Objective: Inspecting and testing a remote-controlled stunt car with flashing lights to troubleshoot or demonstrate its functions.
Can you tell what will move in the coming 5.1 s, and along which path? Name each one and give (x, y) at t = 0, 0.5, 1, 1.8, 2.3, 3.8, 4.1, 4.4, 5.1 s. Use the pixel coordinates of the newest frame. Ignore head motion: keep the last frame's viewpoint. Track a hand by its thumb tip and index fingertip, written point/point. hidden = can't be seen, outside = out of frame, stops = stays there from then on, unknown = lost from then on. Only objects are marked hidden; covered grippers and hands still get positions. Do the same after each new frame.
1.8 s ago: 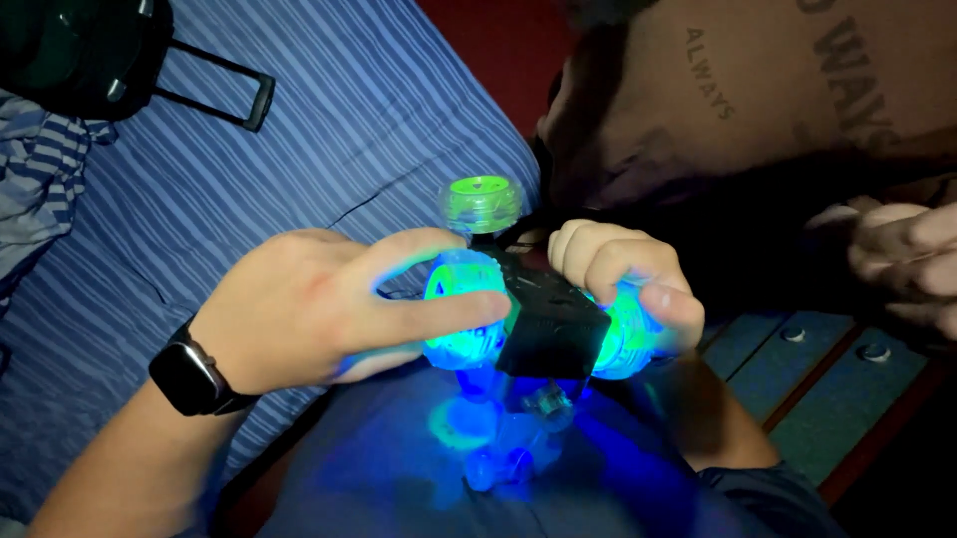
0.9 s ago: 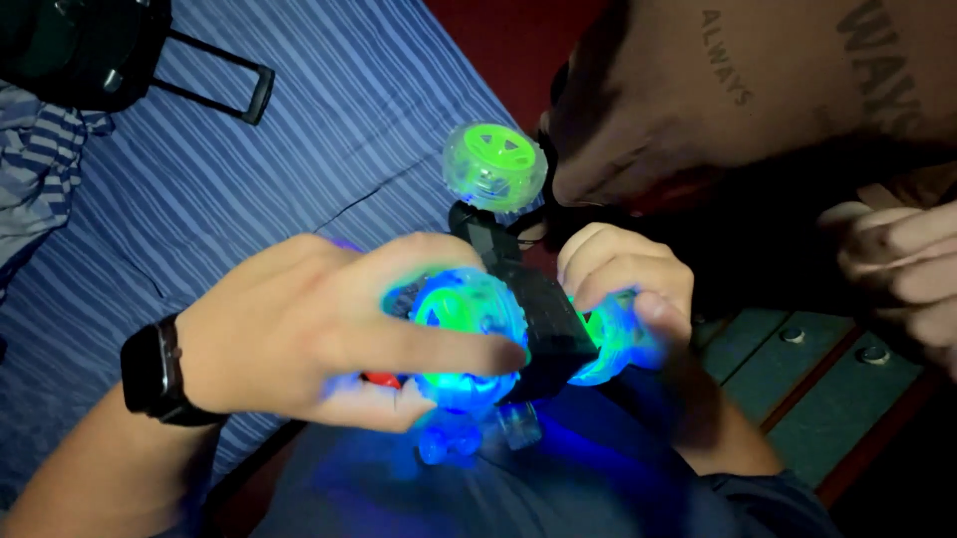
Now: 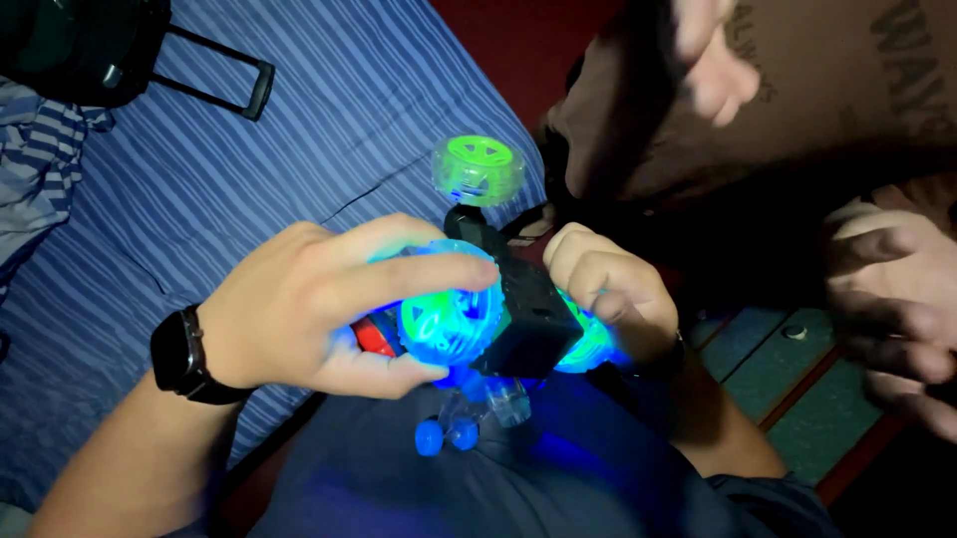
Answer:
light-up toy stunt car: (501, 311) (469, 315) (486, 328) (511, 324) (517, 333) (476, 329) (481, 328) (486, 331) (508, 320)
red and black remote control: (377, 335) (354, 349) (353, 367) (384, 326) (389, 335) (360, 323) (359, 323) (370, 321) (396, 308)
left hand: (448, 363)/(483, 276) (437, 302)/(471, 226) (486, 319)/(486, 275) (560, 317)/(528, 289) (546, 339)/(531, 272) (456, 334)/(468, 270) (464, 326)/(463, 271) (481, 333)/(523, 278) (514, 325)/(532, 272)
right hand: (607, 300)/(586, 321) (559, 395)/(564, 350) (551, 422)/(567, 376) (563, 403)/(576, 385) (562, 411)/(578, 388) (538, 394)/(549, 359) (542, 400)/(552, 357) (540, 399)/(558, 371) (553, 413)/(575, 340)

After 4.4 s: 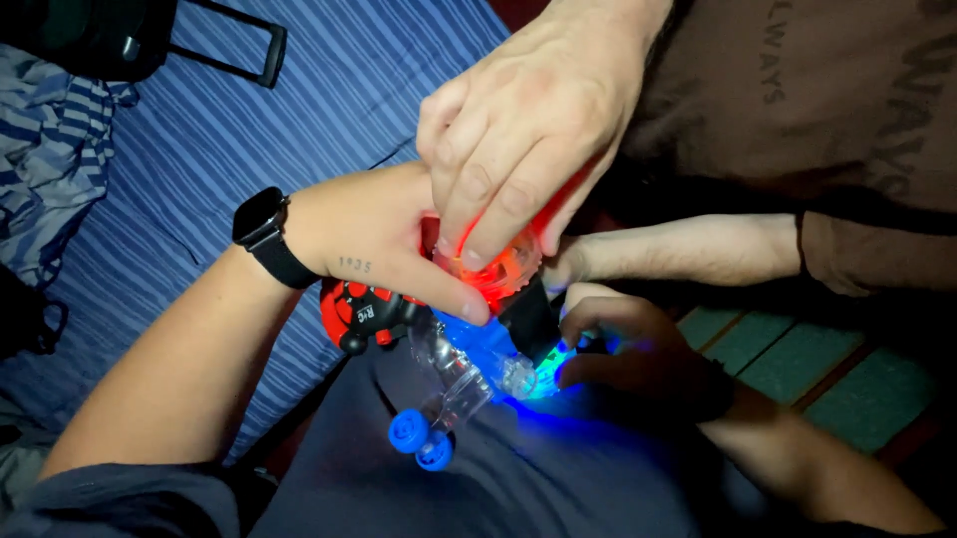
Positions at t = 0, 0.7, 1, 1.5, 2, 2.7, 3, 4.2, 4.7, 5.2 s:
light-up toy stunt car: (493, 314) (517, 303) (516, 294) (525, 288) (515, 277) (538, 268) (536, 260) (558, 281) (548, 252) (588, 128)
red and black remote control: (365, 308) (390, 295) (379, 296) (380, 290) (380, 287) (385, 298) (387, 309) (371, 365) (365, 344) (322, 301)
left hand: (482, 319)/(530, 259) (516, 312)/(539, 252) (499, 307)/(499, 248) (495, 293)/(491, 247) (492, 270)/(495, 214) (542, 296)/(552, 186) (566, 282)/(523, 197) (577, 335)/(473, 226) (572, 299)/(499, 161) (460, 87)/(503, 52)
right hand: (553, 382)/(573, 353) (566, 398)/(590, 322) (586, 370)/(572, 305) (596, 370)/(600, 326) (596, 362)/(598, 331) (593, 364)/(619, 331) (617, 354)/(599, 330) (652, 349)/(676, 325) (668, 374)/(649, 209) (671, 272)/(691, 193)

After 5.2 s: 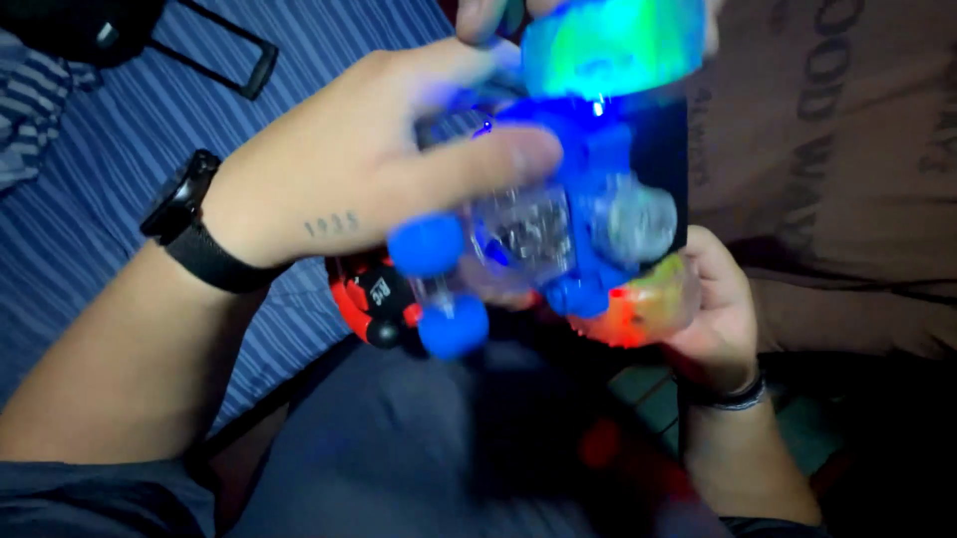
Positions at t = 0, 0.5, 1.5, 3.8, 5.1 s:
light-up toy stunt car: (583, 187) outside outside outside outside
red and black remote control: (380, 293) (285, 92) (485, 326) (591, 353) (561, 343)
left hand: (542, 145)/(545, 122) outside (442, 263)/(469, 300) outside outside
right hand: (635, 311)/(650, 250) (583, 281)/(565, 259) (492, 358)/(482, 316) (583, 367)/(579, 346) (553, 353)/(554, 337)

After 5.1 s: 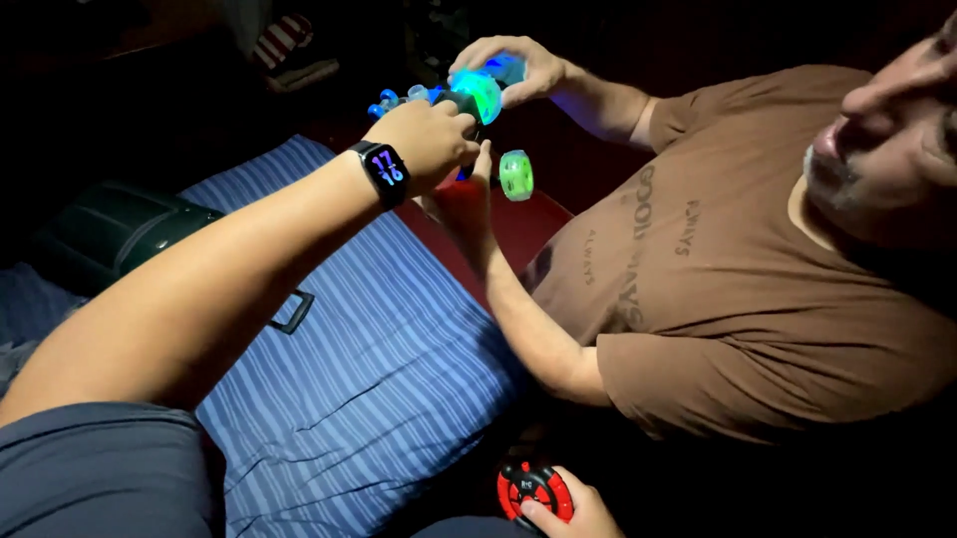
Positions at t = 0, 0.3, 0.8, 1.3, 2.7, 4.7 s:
light-up toy stunt car: (467, 120) (466, 124) (462, 121) (489, 105) (509, 170) (509, 170)
red and black remote control: (534, 493) (544, 494) (556, 489) (567, 503) outside outside
left hand: (455, 159)/(469, 160) (431, 163)/(453, 156) (447, 171)/(424, 137) (468, 136)/(461, 148) outside outside
right hand: (526, 505)/(528, 489) (535, 504)/(538, 492) (550, 503)/(551, 491) (561, 512)/(559, 500) outside/(533, 537) outside

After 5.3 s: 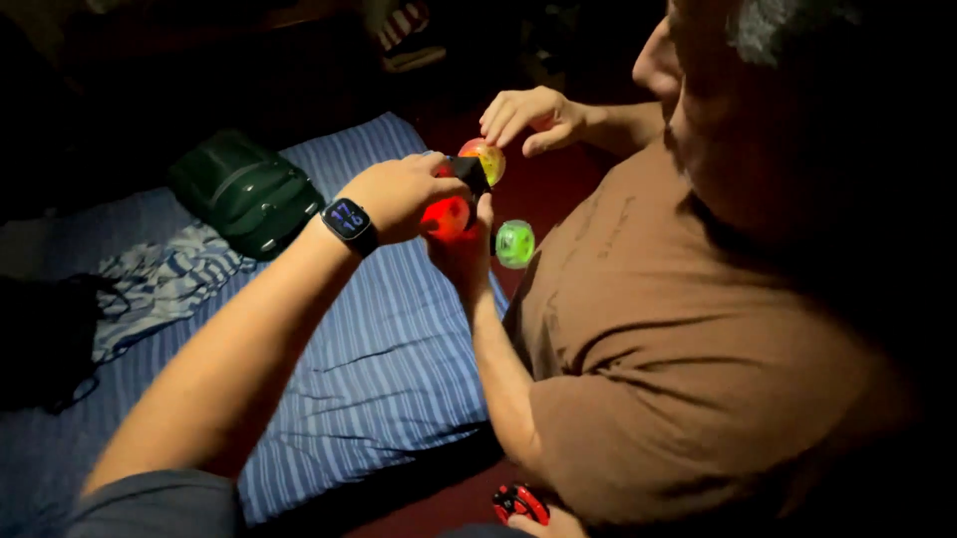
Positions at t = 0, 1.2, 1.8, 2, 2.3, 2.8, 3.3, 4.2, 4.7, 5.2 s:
light-up toy stunt car: (467, 182) (423, 206) (433, 211) (415, 202) stops
red and black remote control: (520, 505) (548, 490) (541, 492) (534, 487) (514, 472) (392, 507) outside outside outside outside
left hand: (436, 218)/(470, 197) (378, 255)/(385, 218) (410, 262)/(397, 234) (405, 281)/(383, 256) (445, 411)/(447, 413) (372, 497)/(388, 473) outside/(324, 531) outside/(352, 533) outside/(433, 537) outside
right hand: (510, 520)/(517, 486) (427, 207)/(425, 201) (538, 512)/(545, 495) (530, 507)/(537, 487) (515, 469)/(507, 458) (413, 494)/(391, 496) outside outside outside outside

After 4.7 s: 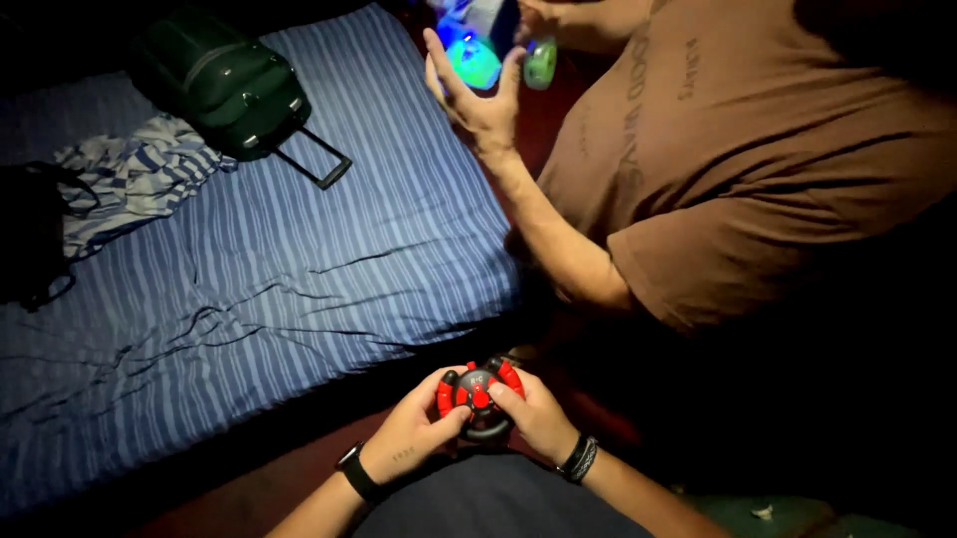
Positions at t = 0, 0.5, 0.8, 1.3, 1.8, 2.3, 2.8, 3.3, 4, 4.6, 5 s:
red and black remote control: (480, 399) (521, 397) (524, 399) (517, 398) (453, 398) (344, 407) (336, 408) (360, 399) (438, 386) (498, 390) (507, 395)
left hand: (470, 409)/(475, 371) (519, 409)/(514, 374) (514, 406)/(516, 380) (499, 405)/(507, 379) (432, 400)/(448, 382) (324, 406)/(351, 383) (317, 406)/(345, 387) (341, 395)/(365, 377) (426, 380)/(439, 367) (494, 378)/(499, 371) (504, 383)/(500, 384)
right hand: (490, 384)/(479, 383) (528, 383)/(512, 384) (530, 386)/(521, 394) (524, 385)/(506, 380) (457, 388)/(448, 386) (347, 400)/(358, 408) (340, 405)/(352, 413) (365, 400)/(379, 407) (442, 391)/(446, 391) (500, 396)/(503, 392) (509, 399)/(516, 400)

